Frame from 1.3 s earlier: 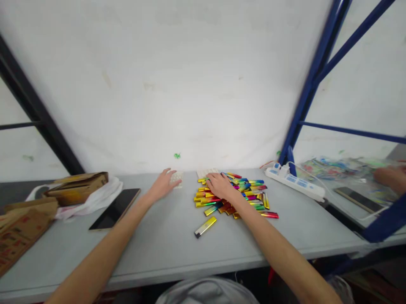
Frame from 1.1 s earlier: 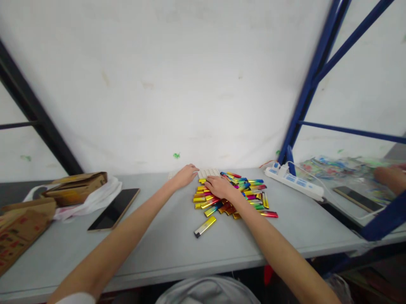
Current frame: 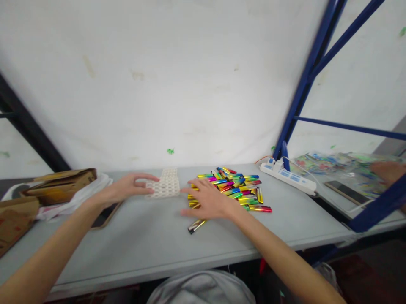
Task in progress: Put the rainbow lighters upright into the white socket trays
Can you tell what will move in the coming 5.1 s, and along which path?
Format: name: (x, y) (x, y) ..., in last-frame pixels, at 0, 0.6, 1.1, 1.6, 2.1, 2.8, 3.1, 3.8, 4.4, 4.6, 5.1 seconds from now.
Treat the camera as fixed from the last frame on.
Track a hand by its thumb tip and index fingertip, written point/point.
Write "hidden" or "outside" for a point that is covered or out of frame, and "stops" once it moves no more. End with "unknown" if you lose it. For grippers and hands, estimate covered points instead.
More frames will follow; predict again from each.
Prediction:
white socket tray: (164, 187) (172, 204) (193, 199) (195, 201) (177, 194) (199, 202) stops
red and gold lighter: hidden hidden hidden (229, 170) (227, 160) (205, 173) (206, 175) (191, 185) (186, 187) stops
left hand: (156, 190)/(160, 181) (162, 216)/(170, 200) (182, 209)/(191, 193) (189, 212)/(192, 191) (170, 201)/(174, 186) (195, 215)/(196, 196) (199, 213)/(194, 193) (191, 211)/(191, 196) (190, 212)/(189, 199) (188, 213)/(185, 201) (187, 213)/(181, 203)
right hand: (183, 215)/(182, 192) (196, 197)/(197, 190) (223, 166)/(224, 166) (233, 172)/(233, 171) (229, 156)/(230, 159) (204, 167)/(210, 178) (204, 173)/(211, 183) (195, 179)/(202, 186) (187, 191)/(193, 189) (202, 179)/(203, 178) (213, 188)/(214, 185)

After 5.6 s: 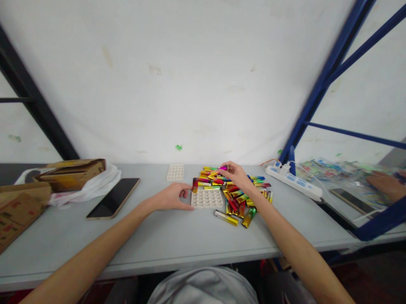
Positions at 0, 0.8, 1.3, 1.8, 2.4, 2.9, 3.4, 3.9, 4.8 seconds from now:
magenta and gold lighter: (219, 170) (219, 177) (209, 183) (201, 186) (199, 189) stops
right hand: (219, 170)/(220, 170) (210, 175)/(217, 184) (205, 179)/(208, 186) (199, 191)/(203, 192) (228, 171)/(228, 171) (217, 178)/(216, 178) (221, 164)/(220, 171) (217, 166)/(221, 183) (215, 168)/(209, 180)

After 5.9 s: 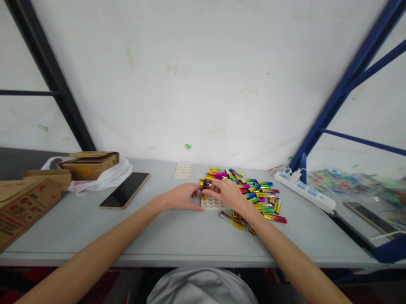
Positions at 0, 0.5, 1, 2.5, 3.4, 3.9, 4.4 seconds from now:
silver and gold lighter: hidden hidden hidden (221, 179) (207, 194) stops
right hand: (205, 189)/(213, 192) (220, 183)/(217, 181) unknown

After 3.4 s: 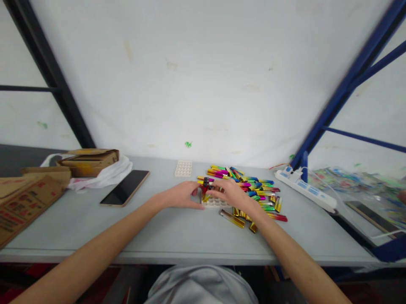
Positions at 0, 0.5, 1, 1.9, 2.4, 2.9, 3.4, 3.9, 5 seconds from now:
silver and gold lighter: hidden hidden (227, 183) (231, 179) (230, 175) (228, 177) (215, 193) (206, 196) (205, 196)
right hand: (206, 193)/(211, 195) (222, 177)/(223, 180) (229, 185)/(227, 186) (226, 168)/(229, 178) (231, 164)/(231, 182) (228, 167)/(227, 185) (211, 185)/(216, 190) (203, 195)/(211, 198) (236, 175)/(236, 174)

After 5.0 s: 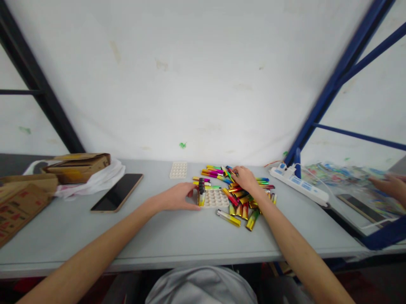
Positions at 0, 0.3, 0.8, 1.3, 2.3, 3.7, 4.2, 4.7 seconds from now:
red and gold lighter: (233, 172) (236, 167) (224, 173) (216, 169) (223, 178) (208, 184) stops
right hand: (233, 174)/(232, 173) (235, 166)/(233, 163) (223, 167)/(221, 164) (221, 169)/(226, 171) (221, 165)/(224, 183) (207, 185)/(204, 181) (218, 183)/(217, 184) (217, 188)/(215, 189)

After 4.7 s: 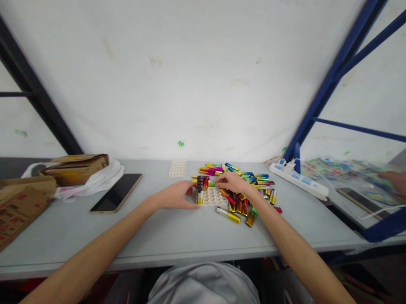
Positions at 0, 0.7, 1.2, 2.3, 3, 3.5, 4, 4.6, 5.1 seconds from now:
green and gold lighter: (214, 184) (223, 168) (223, 174) (207, 186) stops
magenta and gold lighter: hidden hidden hidden hidden hidden (216, 173) (220, 166) (225, 168) (222, 174)
right hand: (216, 186)/(215, 187) (223, 160)/(222, 165) (220, 162)/(224, 178) (203, 185)/(209, 186) (220, 172)/(219, 168) (220, 174)/(220, 173) (226, 162)/(223, 166) (227, 157)/(224, 164) (220, 164)/(224, 180)

